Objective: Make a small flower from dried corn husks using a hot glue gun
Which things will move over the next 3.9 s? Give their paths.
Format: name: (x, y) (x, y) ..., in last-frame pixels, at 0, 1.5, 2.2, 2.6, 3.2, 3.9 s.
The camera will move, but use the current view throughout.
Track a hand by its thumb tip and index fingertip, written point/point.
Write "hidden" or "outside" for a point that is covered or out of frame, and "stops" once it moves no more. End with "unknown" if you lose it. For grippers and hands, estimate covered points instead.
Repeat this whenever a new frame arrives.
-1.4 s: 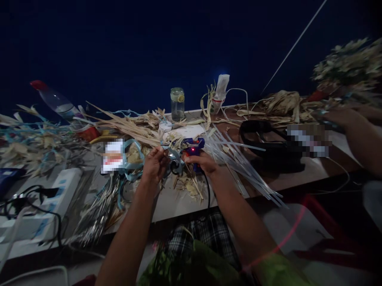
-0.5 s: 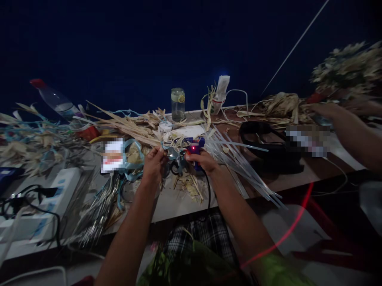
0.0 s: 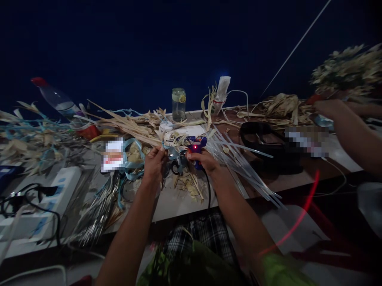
blue hot glue gun: (196, 147) (199, 148) (207, 150) (211, 147) (201, 144) hidden
right hand: (188, 157)/(189, 158) (193, 145)/(191, 148) (205, 142)/(203, 148) (209, 148)/(208, 148) (195, 143)/(195, 143) unknown

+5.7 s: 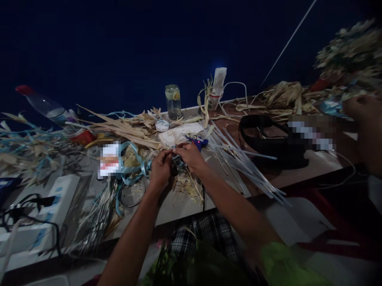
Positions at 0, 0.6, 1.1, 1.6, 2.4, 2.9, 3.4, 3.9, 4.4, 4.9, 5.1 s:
light blue ribbon: (176, 155) (171, 159) (172, 160) (173, 160) (171, 161) (172, 160) (174, 161) (178, 157) (179, 156) (177, 152) (179, 156)
left hand: (172, 154)/(173, 151) (166, 155)/(168, 156) (168, 155)/(167, 156) (171, 155)/(167, 157) (169, 158)/(168, 157) (170, 158)/(168, 163) (171, 159)/(166, 167) (169, 158)/(165, 161) unknown
right hand: (173, 151)/(173, 151) (170, 162)/(170, 159) (169, 162)/(171, 161) (171, 163)/(169, 162) (170, 165)/(174, 163) (173, 163)/(176, 161) (175, 160)/(179, 159) (180, 146)/(182, 152) (182, 143)/(182, 146) (185, 141)/(183, 140) (187, 139)/(186, 136)

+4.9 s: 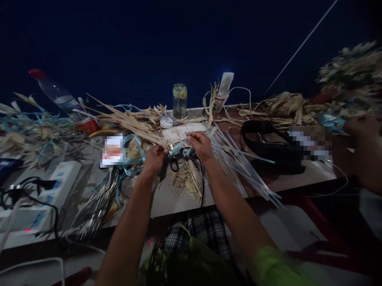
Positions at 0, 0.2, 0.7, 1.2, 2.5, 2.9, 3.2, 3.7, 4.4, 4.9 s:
light blue ribbon: (180, 148) (182, 152) (178, 153) (176, 155) (181, 153) (179, 152) (178, 154) (176, 154) hidden hidden
right hand: (189, 137)/(187, 137) (192, 136)/(191, 133) (180, 145)/(176, 142) (175, 153)/(173, 152) (176, 154)/(176, 155) (175, 153)/(174, 154) (174, 156)/(170, 156) (175, 153)/(175, 154) (175, 159)/(175, 158) (174, 154)/(176, 156)

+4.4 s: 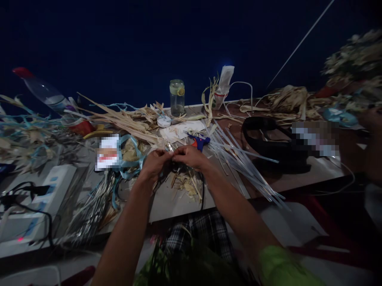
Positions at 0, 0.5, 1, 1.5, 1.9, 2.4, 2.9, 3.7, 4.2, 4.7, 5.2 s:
black-handled scissors: (174, 165) (174, 165) (174, 165) (174, 165) (174, 165) (174, 165) (174, 165) (178, 170) (184, 158) (202, 131) (197, 125)
small corn husk flower on stem: (171, 149) (170, 149) (170, 149) (168, 148) (164, 148) (160, 149) (159, 149) (162, 148) stops
light blue ribbon: hidden hidden (174, 155) (172, 154) (179, 155) (173, 154) (171, 155) (178, 166) (179, 164) (184, 148) (188, 156)
left hand: (174, 152)/(169, 157) (172, 151)/(171, 153) (171, 151)/(169, 155) (168, 151)/(167, 154) (167, 151)/(167, 154) (163, 150)/(163, 153) (163, 149)/(162, 151) (165, 149)/(164, 152) stops
right hand: (172, 160)/(173, 159) (172, 156)/(174, 157) (175, 155)/(174, 152) (175, 154)/(173, 152) (186, 150)/(184, 148) unknown

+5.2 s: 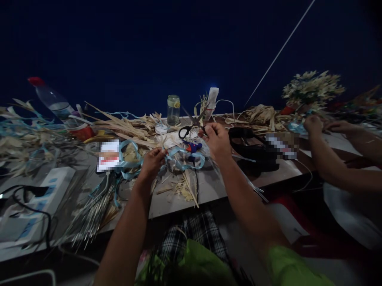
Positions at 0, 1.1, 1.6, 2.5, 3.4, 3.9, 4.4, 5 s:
black-handled scissors: (193, 130) (187, 155) (190, 177) (178, 182) (178, 175) (192, 180) (175, 172) (171, 170)
light blue ribbon: (185, 156) (177, 160) (184, 156) stops
right hand: (207, 127)/(205, 128) (198, 150)/(190, 150) (199, 177)/(192, 175) (184, 177)/(179, 186) (174, 172)/(173, 175) (194, 178)/(185, 182) (170, 168)/(170, 174) (167, 175)/(168, 169)

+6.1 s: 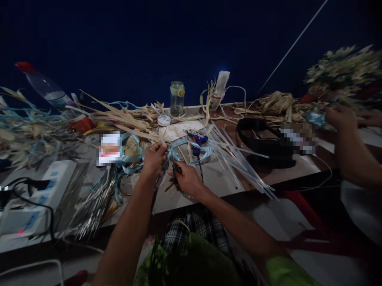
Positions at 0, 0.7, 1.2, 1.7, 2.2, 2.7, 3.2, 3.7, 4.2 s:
black-handled scissors: (175, 165) (176, 166) (180, 164) (176, 167) (178, 168) (181, 163) stops
right hand: (171, 171)/(171, 169) (171, 170)/(174, 172) (179, 164)/(174, 169) (169, 174)/(171, 168) (171, 173)/(174, 173) (175, 166)/(178, 170) (175, 163)/(182, 173) stops

